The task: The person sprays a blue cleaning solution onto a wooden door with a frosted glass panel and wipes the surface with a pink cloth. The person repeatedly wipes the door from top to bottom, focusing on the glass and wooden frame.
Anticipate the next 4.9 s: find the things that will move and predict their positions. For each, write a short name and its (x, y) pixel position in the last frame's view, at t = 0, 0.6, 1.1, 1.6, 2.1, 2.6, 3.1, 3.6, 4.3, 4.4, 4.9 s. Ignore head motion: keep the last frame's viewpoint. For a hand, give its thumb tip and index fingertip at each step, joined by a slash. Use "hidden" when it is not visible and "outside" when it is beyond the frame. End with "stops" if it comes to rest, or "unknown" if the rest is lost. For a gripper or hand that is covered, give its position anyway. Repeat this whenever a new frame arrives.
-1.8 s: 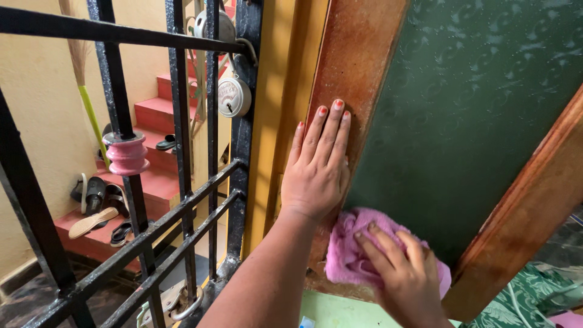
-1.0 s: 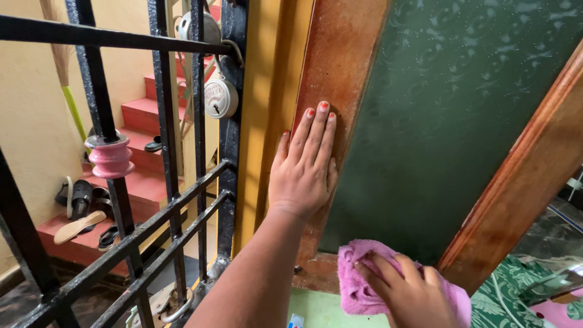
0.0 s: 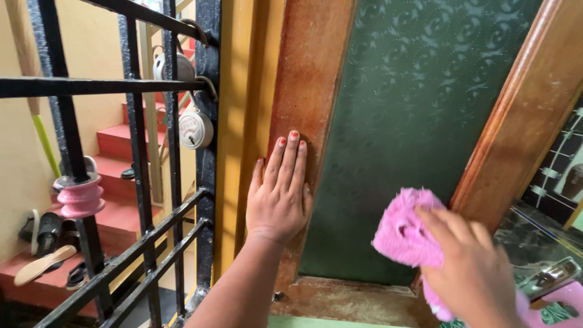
pink cloth: (424, 241) (391, 288) (434, 228) (519, 111) outside hidden hidden outside outside outside outside
left hand: (305, 185)/(301, 142) (303, 188)/(298, 146) (301, 186)/(297, 149) (357, 13)/outside outside outside outside outside outside outside outside
right hand: (430, 263)/(418, 210) (389, 293)/(391, 282) unknown

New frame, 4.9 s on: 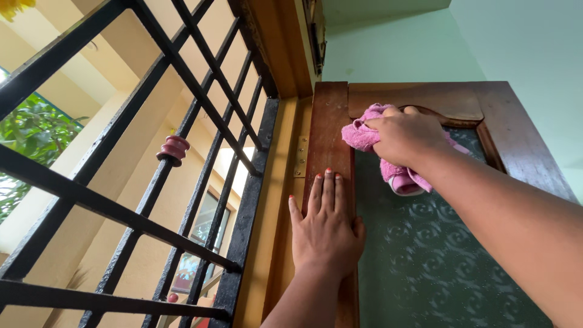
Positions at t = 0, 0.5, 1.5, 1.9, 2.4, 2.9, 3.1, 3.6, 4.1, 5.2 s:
pink cloth: (387, 144) (388, 139) (434, 131) (460, 140) (487, 148) (501, 158) (511, 164) (518, 191) (537, 217) outside
left hand: (357, 220)/(335, 173) (360, 220)/(337, 173) (358, 220)/(338, 173) (358, 221)/(339, 175) (360, 224)/(341, 176) (366, 234)/(346, 185) (372, 246)/(351, 195) outside/(403, 268) outside/(423, 307) outside
right hand: (383, 144)/(367, 123) (395, 142)/(368, 126) (443, 129)/(414, 113) (471, 136)/(435, 121) (494, 144)/(461, 129) (501, 160)/(484, 144) (508, 166)/(493, 142) (518, 194)/(503, 159) (541, 223)/(517, 186) outside/(552, 276)

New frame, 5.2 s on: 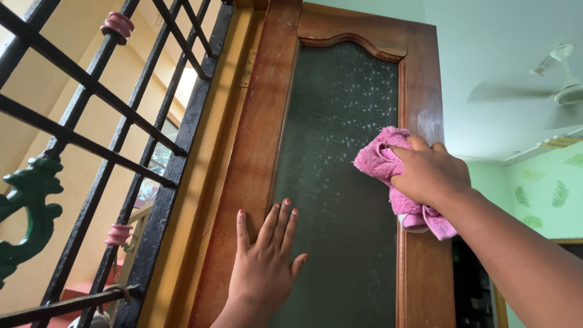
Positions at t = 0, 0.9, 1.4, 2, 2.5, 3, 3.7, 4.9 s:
pink cloth: (397, 175) (394, 233) (395, 245) (397, 148) (397, 111) (396, 107) (396, 147) (396, 245)
left hand: (307, 255)/(294, 211) (301, 294)/(291, 244) (305, 293)/(292, 242) (309, 281)/(293, 235) (315, 274)/(295, 230) (314, 274)/(295, 230) (307, 279)/(293, 236) (301, 303)/(292, 257)
right hand: (398, 182)/(392, 149) (396, 247)/(390, 210) (402, 257)/(388, 218) (399, 152)/(392, 125) (399, 114)/(398, 88) (394, 110)/(397, 89) (395, 153)/(392, 127) (398, 260)/(388, 220)

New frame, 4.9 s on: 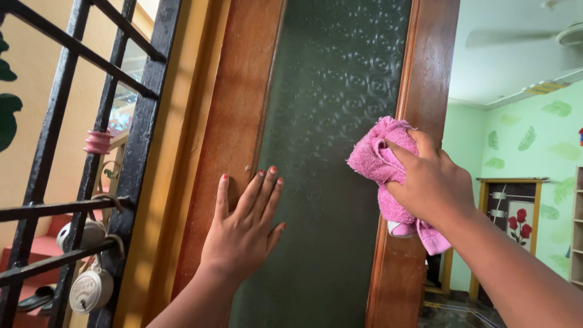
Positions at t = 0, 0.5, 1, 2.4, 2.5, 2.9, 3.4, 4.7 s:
pink cloth: (392, 171) (388, 215) (389, 244) (408, 187) (406, 183) (398, 212) (389, 264) (405, 118)
left hand: (285, 224)/(277, 179) (286, 228)/(280, 183) (285, 230)/(279, 186) (285, 232)/(279, 187) (285, 232)/(279, 187) (281, 241)/(275, 196) (274, 293)/(280, 249) (273, 310)/(279, 252)
right hand: (392, 186)/(388, 144) (388, 233)/(384, 186) (406, 259)/(380, 219) (425, 204)/(397, 173) (421, 197)/(396, 166) (409, 231)/(384, 191) (402, 291)/(376, 238) (415, 126)/(397, 96)

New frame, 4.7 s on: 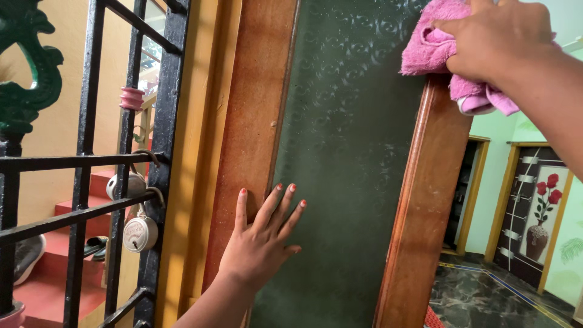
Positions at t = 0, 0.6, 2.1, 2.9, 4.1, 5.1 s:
pink cloth: (448, 53) (443, 107) (426, 228) (435, 218) (415, 324) outside
left hand: (301, 250)/(305, 199) (302, 249)/(307, 200) (309, 254)/(312, 204) (301, 241)/(309, 204) (271, 263)/(271, 221) (262, 261)/(268, 224)
right hand: (460, 62)/(441, 27) (446, 131)/(429, 88) (399, 251)/(411, 203) (429, 232)/(417, 194) outside/(397, 302) outside

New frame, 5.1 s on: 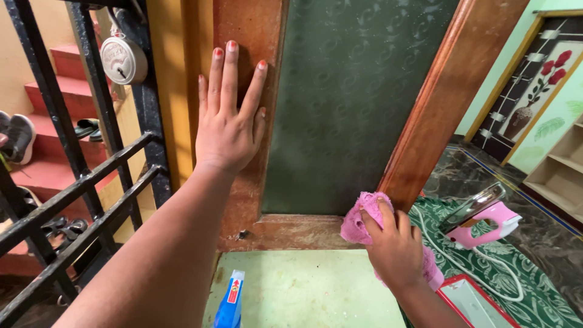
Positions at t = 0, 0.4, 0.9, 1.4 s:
pink cloth: (378, 228) (368, 237) (357, 247) (326, 244)
right hand: (375, 235)/(363, 210) (364, 249)/(359, 219) (355, 256)/(355, 225) (324, 253)/(320, 223)

